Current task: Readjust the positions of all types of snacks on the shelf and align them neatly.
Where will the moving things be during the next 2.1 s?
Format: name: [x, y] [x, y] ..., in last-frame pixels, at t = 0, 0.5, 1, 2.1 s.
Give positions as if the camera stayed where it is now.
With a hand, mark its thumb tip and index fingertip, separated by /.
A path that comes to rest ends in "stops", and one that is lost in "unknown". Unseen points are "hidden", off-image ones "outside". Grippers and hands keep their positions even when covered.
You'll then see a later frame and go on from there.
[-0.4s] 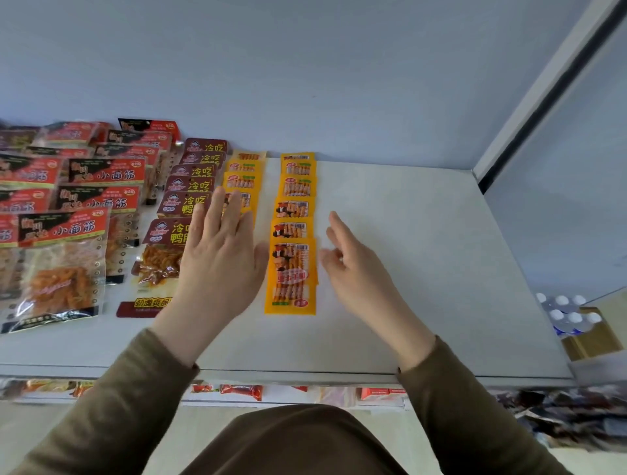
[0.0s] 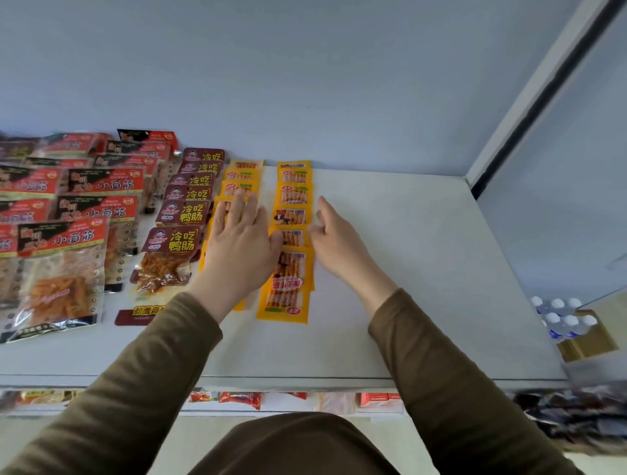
yellow snack packet: [286, 284] [286, 289] [286, 289] [303, 268]
left hand: [276, 227]/[259, 205] [326, 214]/[315, 184] [302, 199]/[298, 178] [314, 268]/[289, 220]
right hand: [309, 220]/[314, 194] [303, 167]/[294, 164] [320, 158]/[314, 149] [285, 195]/[285, 176]

